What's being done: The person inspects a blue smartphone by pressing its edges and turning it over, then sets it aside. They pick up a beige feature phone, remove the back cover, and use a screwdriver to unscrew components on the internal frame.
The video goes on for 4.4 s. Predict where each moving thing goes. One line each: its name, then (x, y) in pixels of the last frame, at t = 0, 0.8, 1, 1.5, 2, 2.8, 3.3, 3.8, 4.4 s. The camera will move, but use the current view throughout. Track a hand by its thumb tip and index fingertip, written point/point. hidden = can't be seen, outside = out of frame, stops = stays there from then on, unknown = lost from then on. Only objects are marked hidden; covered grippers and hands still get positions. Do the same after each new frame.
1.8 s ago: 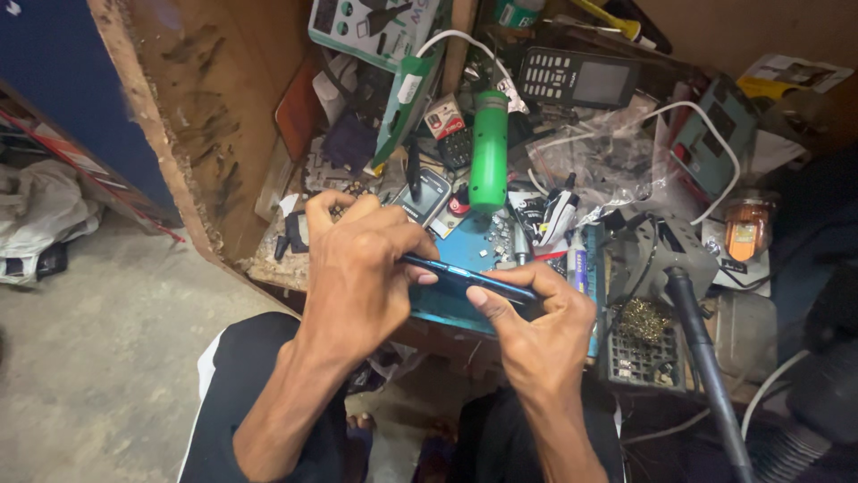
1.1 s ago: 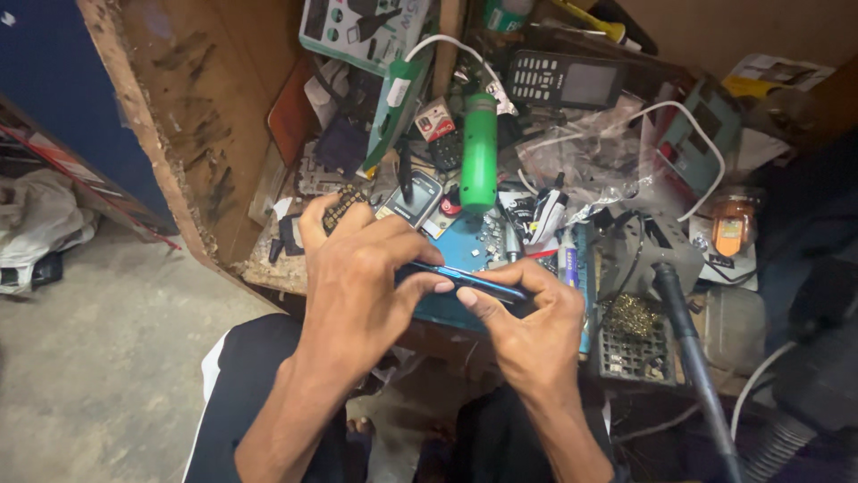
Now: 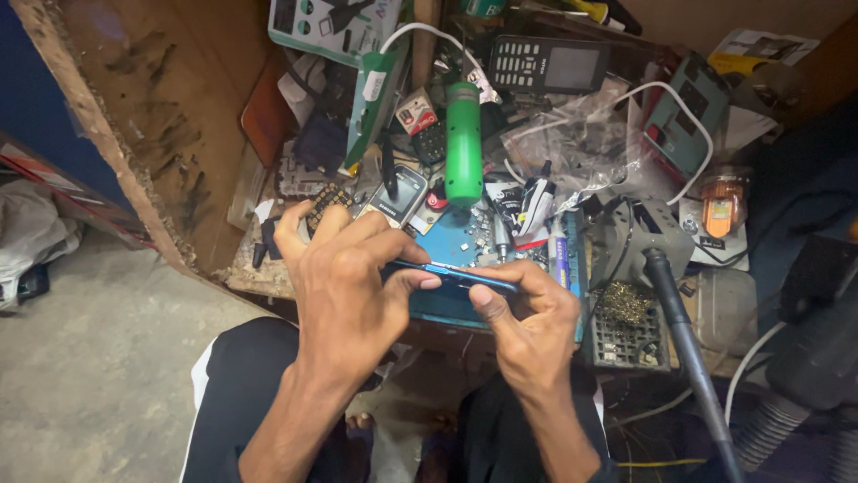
blue smartphone: (442, 276) (445, 278) (443, 279) (436, 282) (433, 275) (435, 273) (446, 279) (453, 318) (437, 276)
left hand: (427, 272)/(418, 266) (430, 269)/(418, 263) (430, 269)/(418, 263) (429, 295)/(394, 210) (410, 274)/(358, 190) (411, 271)/(373, 209) (398, 266)/(348, 191) (428, 330)/(433, 306) (415, 297)/(413, 277)
right hand: (471, 287)/(477, 275) (468, 284)/(477, 276) (460, 295)/(479, 263) (458, 291)/(472, 280) (467, 288)/(481, 274) (459, 285)/(484, 253) (478, 281)/(538, 223) (474, 287)/(538, 219) (447, 302)/(454, 272)

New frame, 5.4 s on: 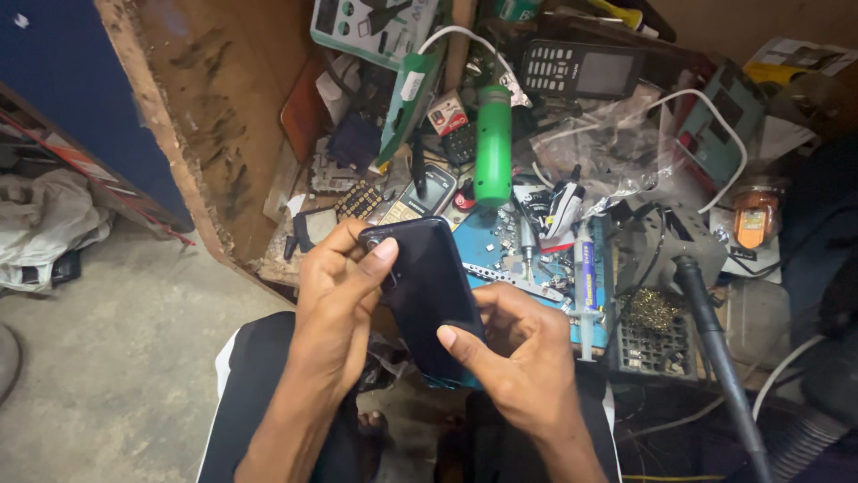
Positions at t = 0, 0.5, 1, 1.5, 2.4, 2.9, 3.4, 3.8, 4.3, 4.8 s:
blue smartphone: (429, 301) (406, 319) (415, 308) (411, 308) (434, 292) (452, 283) (512, 256) (494, 251) (514, 245) (493, 233)
left hand: (391, 244)/(393, 239) (400, 265)/(380, 265) (377, 243)/(389, 237) (370, 249)/(384, 232) (393, 266)/(405, 238) (428, 289)/(420, 264) (467, 308)/(462, 281) (451, 301)/(446, 274) (479, 312)/(469, 289) (455, 299)/(448, 278)
right hand: (442, 334)/(448, 312) (423, 347)/(427, 324) (431, 340)/(441, 324) (426, 338)/(436, 320) (448, 326)/(457, 305) (464, 323)/(476, 301) (508, 292)/(528, 266) (491, 299)/(485, 287) (515, 292)/(511, 274) (481, 311)/(474, 287)

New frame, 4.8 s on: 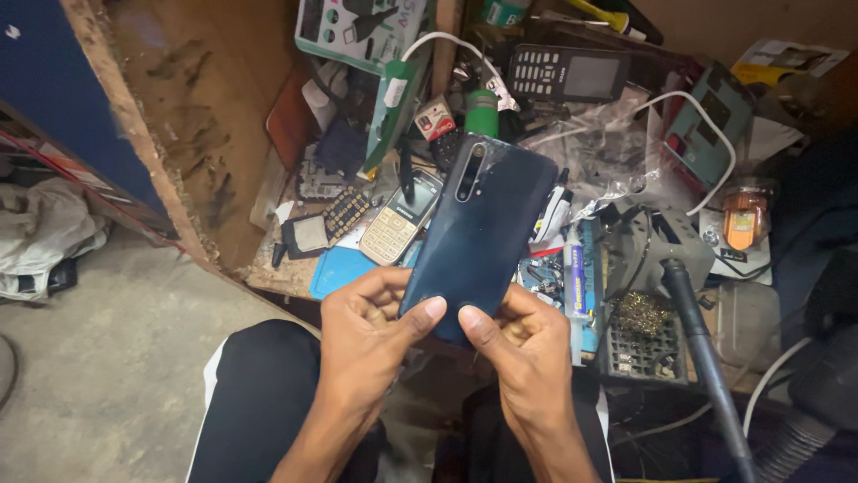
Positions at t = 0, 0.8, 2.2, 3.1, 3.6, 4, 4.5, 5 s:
blue smartphone: (479, 237) (471, 234) (475, 261) (448, 289) (454, 290) (470, 286) (468, 286) (463, 282)
left hand: (441, 304)/(435, 282) (431, 298)/(428, 288) (433, 286)/(433, 281) (433, 284)/(410, 226) (490, 209)/(479, 169) (521, 221)/(504, 190) (515, 245)/(486, 204) (519, 222)/(503, 183)
right hand: (467, 316)/(461, 292) (457, 329)/(459, 285) (475, 315)/(472, 296) (466, 317)/(463, 316) (463, 311)/(467, 320) (472, 307)/(478, 317) (463, 308)/(486, 325) (469, 310)/(477, 321)

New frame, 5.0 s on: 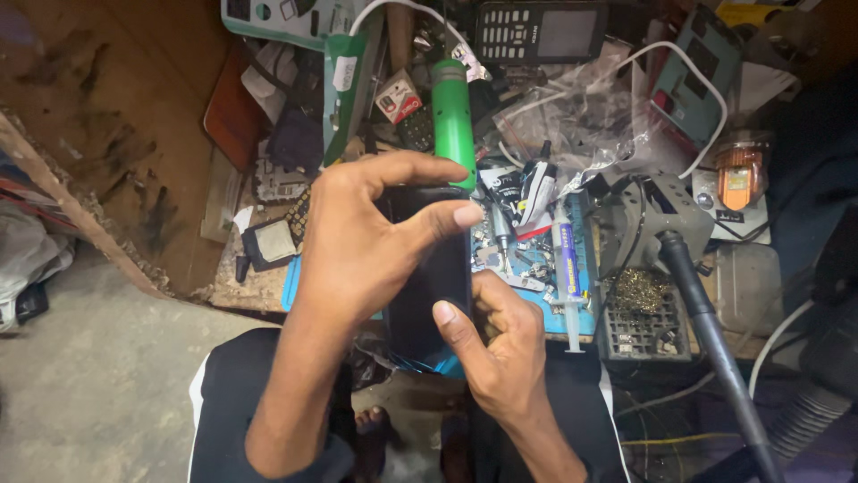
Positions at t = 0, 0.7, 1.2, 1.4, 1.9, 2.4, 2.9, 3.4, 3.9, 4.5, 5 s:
blue smartphone: (429, 279) (429, 280) (422, 278) (424, 279) (469, 243) (475, 237) (470, 207) (551, 34) (598, 20) (595, 37) (554, 46)
left hand: (481, 209)/(460, 166) (468, 216)/(443, 186) (444, 226)/(427, 137) (442, 222)/(421, 156) (424, 256)/(383, 201) (433, 290)/(430, 255) (415, 256)/(413, 217) (485, 36)/outside (548, 3)/outside (547, 17)/outside (526, 11)/outside
right hand: (441, 306)/(453, 316) (436, 307)/(460, 321) (438, 308)/(443, 310) (439, 310)/(443, 307) (484, 280)/(474, 255) (493, 276)/(478, 242) (516, 278)/(493, 241) (510, 269)/(483, 234) (502, 270)/(477, 239) stops

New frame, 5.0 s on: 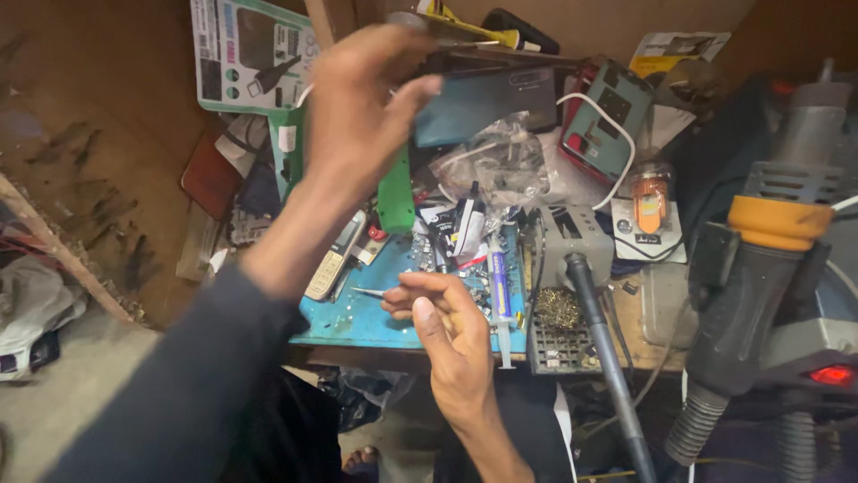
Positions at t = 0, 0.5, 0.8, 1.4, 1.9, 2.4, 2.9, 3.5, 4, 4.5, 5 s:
beige feature phone: (337, 256) (337, 256) (329, 249) (337, 252) (420, 281) (413, 292) (369, 309) (373, 309) (313, 298) (217, 302) (234, 299)
left hand: (426, 92)/(415, 59) (313, 279)/(291, 257) (331, 279)/(299, 250) (302, 284)/(321, 274) (388, 335)/(378, 312) (350, 308)/(342, 273) (303, 312)/(342, 247) (300, 309)/(349, 252) (236, 296)/(300, 255) (131, 305)/(200, 260) (151, 298)/(215, 260)
right hand: (420, 301)/(405, 281) (422, 299)/(396, 300) (418, 301)/(394, 301) (407, 307)/(391, 295) (416, 301)/(409, 268) (404, 312)/(398, 281) (342, 360)/(351, 297) (347, 361)/(389, 289) (382, 339)/(389, 312) (400, 319)/(398, 299) (388, 316)/(383, 295)

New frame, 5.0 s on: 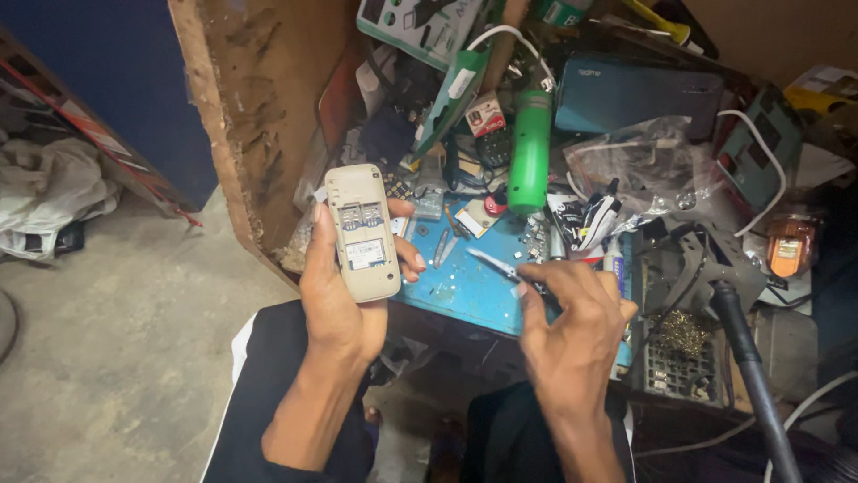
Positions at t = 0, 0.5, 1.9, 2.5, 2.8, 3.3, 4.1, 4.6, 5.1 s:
beige feature phone: (362, 232) (348, 234) (404, 248) (401, 245) (360, 238) (361, 239) (370, 241) stops
metal tweezers: (512, 272) (531, 290) (546, 264) (538, 275) (538, 264) (521, 291) (522, 308) (512, 296) (541, 277)
left hand: (312, 209)/(375, 188) (299, 214)/(357, 190) (395, 216)/(417, 207) (376, 215)/(417, 200) (329, 209)/(369, 195) (326, 212)/(364, 198) (339, 209)/(377, 199) stops
right hand: (522, 290)/(522, 268) (429, 338)/(412, 293) (553, 293)/(570, 273) (535, 302)/(551, 272) (536, 295)/(542, 263) (520, 305)/(532, 284) (515, 311)/(530, 298) (505, 298)/(512, 284) (542, 285)/(547, 268)

